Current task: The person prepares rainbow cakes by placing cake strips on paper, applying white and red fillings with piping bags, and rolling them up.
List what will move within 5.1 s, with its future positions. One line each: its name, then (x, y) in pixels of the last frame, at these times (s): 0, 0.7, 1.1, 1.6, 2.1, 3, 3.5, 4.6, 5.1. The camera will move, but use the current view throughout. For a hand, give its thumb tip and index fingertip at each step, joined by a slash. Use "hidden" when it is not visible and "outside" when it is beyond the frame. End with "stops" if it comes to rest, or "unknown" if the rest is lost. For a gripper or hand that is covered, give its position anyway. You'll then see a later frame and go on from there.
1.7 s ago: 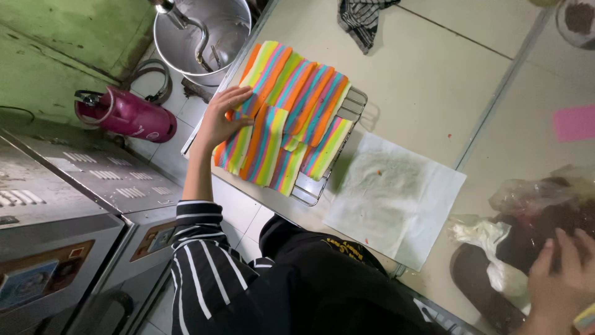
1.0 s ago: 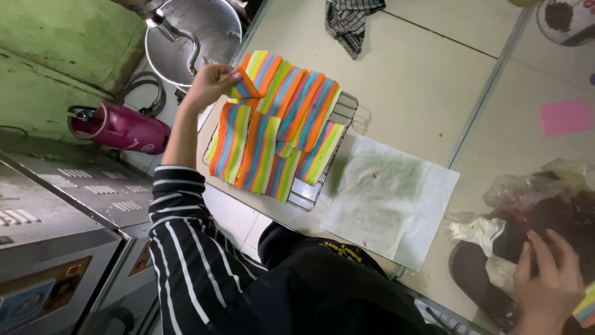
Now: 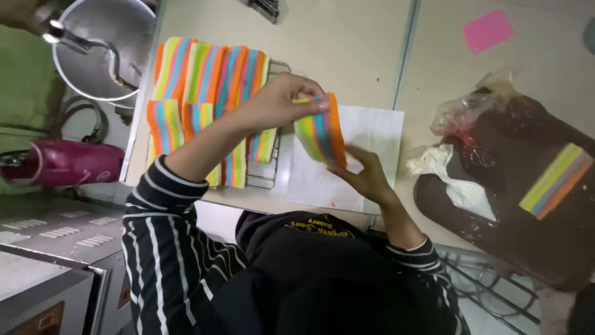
rainbow cake strip: (322, 130) (340, 153) (343, 141) stops
white cream piping bag: (453, 184) (449, 178) (515, 192) (410, 161) (389, 155) (398, 146) (433, 151) (429, 167) (429, 167)
red jam piping bag: (468, 138) (468, 138) (468, 138) (468, 138) (468, 138) (468, 138) (468, 138) outside (397, 161)
left hand: (328, 105)/(330, 106) (331, 155)/(337, 134) (347, 181)/(354, 151) (331, 183)/(335, 142) (329, 182)/(334, 143) (330, 183)/(336, 143) (332, 187)/(337, 144) stops
right hand: (324, 171)/(329, 147) (447, 187)/(461, 181) (549, 192)/(538, 191) (427, 163)/(397, 169) (395, 160)/(368, 167) (409, 151)/(384, 158) (426, 174)/(448, 173) outside (442, 149)/(407, 168)

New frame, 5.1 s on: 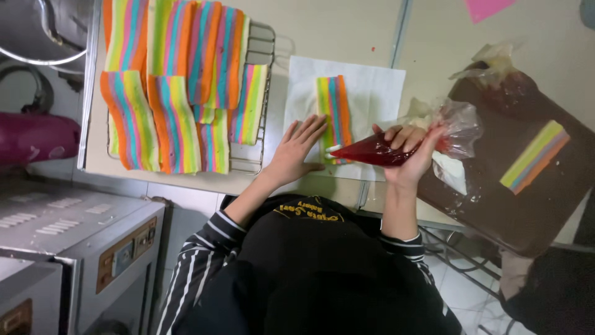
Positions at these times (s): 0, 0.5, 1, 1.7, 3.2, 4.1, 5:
red jam piping bag: (400, 147) (390, 144) (395, 147) (404, 148) (489, 107) (454, 122) (454, 122)
left hand: (322, 170)/(328, 124) (321, 169)/(328, 123) (321, 169)/(328, 124) (321, 168)/(328, 123) (334, 164)/(326, 134) (332, 151)/(331, 138) (331, 139)/(329, 131)
right hand: (448, 135)/(408, 154) (440, 130)/(407, 157) (446, 131)/(414, 160) (456, 133)/(420, 161) (466, 98)/(476, 120) (353, 150)/(351, 153) (345, 144)/(342, 138)

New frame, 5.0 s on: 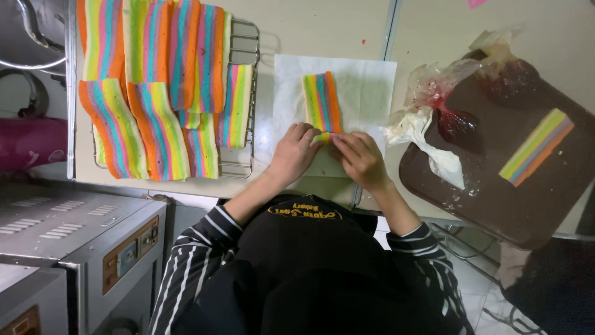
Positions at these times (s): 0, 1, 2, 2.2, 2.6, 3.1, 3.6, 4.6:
rainbow cake strip: (323, 108) (323, 111) (323, 106) (324, 104) (324, 106) (323, 104) (322, 100) (319, 85)
left hand: (321, 140)/(319, 132) (321, 148)/(324, 131) (329, 141)/(324, 121) (324, 136)/(322, 123) (326, 140)/(322, 124) (327, 137)/(325, 122) (323, 127)/(324, 112) (313, 98)/(312, 88)
right hand: (335, 146)/(332, 140) (341, 146)/(332, 134) (339, 133)/(335, 123) (340, 135)/(347, 107) (340, 133)/(348, 118) (345, 128)/(338, 119) (343, 124)/(337, 110) (333, 106)/(323, 94)

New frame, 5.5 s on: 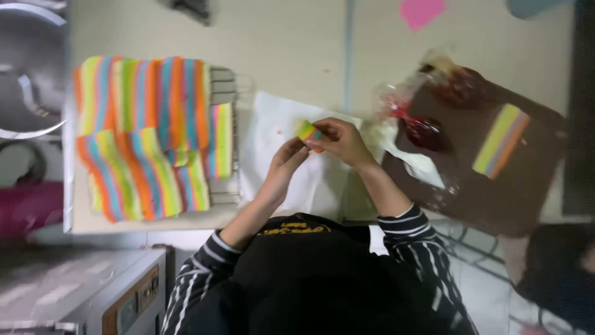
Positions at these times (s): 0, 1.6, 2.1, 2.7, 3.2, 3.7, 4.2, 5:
rainbow cake strip: (151, 172) (151, 172) (151, 178) (233, 138) (307, 154) (308, 141) stops
white cream piping bag: (409, 158) (409, 158) (409, 158) (409, 158) (394, 150) (456, 161) (353, 165) (342, 155)
left hand: (308, 148)/(307, 133) (110, 157)/(88, 144) (158, 153)/(137, 129) (231, 136)/(225, 132) (301, 176)/(299, 158) (302, 177)/(303, 143) (301, 185)/(299, 142) (298, 185)/(299, 142)

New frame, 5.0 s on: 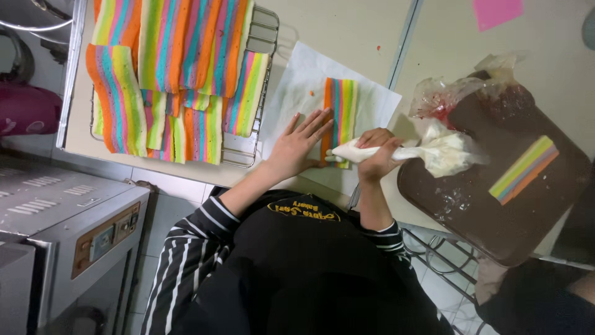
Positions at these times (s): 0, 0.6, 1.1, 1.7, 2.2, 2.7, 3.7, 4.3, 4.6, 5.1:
white cream piping bag: (395, 153) (437, 148) (448, 170) stops
red jam piping bag: (441, 112) (441, 112) (450, 117) (555, 205) (402, 154) (405, 157) (409, 159) (560, 174) (470, 117) (469, 132)
left hand: (318, 166)/(334, 121) (320, 166)/(335, 121) (323, 166)/(339, 120) (327, 166)/(336, 121) (320, 167)/(335, 121) (319, 167)/(334, 121) (320, 166)/(336, 120) (338, 168)/(339, 119) (342, 162)/(351, 140) (337, 168)/(352, 138)
right hand: (401, 141)/(372, 152) (425, 161)/(443, 169) (442, 130)/(460, 117) outside/(592, 229) (437, 155)/(408, 161) (439, 157)/(411, 168) (449, 159)/(415, 172) (556, 168)/(537, 158) (460, 128)/(486, 124) (341, 159)/(356, 156)

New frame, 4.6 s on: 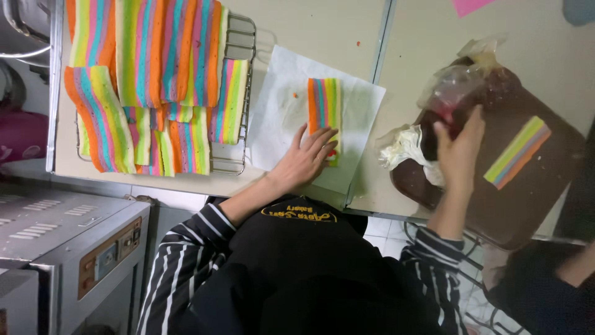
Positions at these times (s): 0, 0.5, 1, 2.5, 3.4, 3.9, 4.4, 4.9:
rainbow cake strip: (324, 119) (324, 118) (323, 113) (322, 114) (323, 111) (323, 108) (322, 103) (320, 101)
red jam piping bag: (451, 107) (449, 123) stops
left hand: (329, 163)/(335, 140) (324, 169)/(335, 138) (321, 143)/(318, 144) (317, 150)/(315, 134) (318, 143)/(317, 129) (314, 136)/(312, 122) (315, 127)/(314, 110) (311, 126)/(311, 103)
right hand: (442, 119)/(467, 112) (328, 160)/(342, 155) (333, 146)/(338, 143) (330, 146)/(326, 133) (330, 140)/(323, 125) (329, 134)/(323, 120) (331, 125)/(322, 114) (331, 122)/(319, 109)

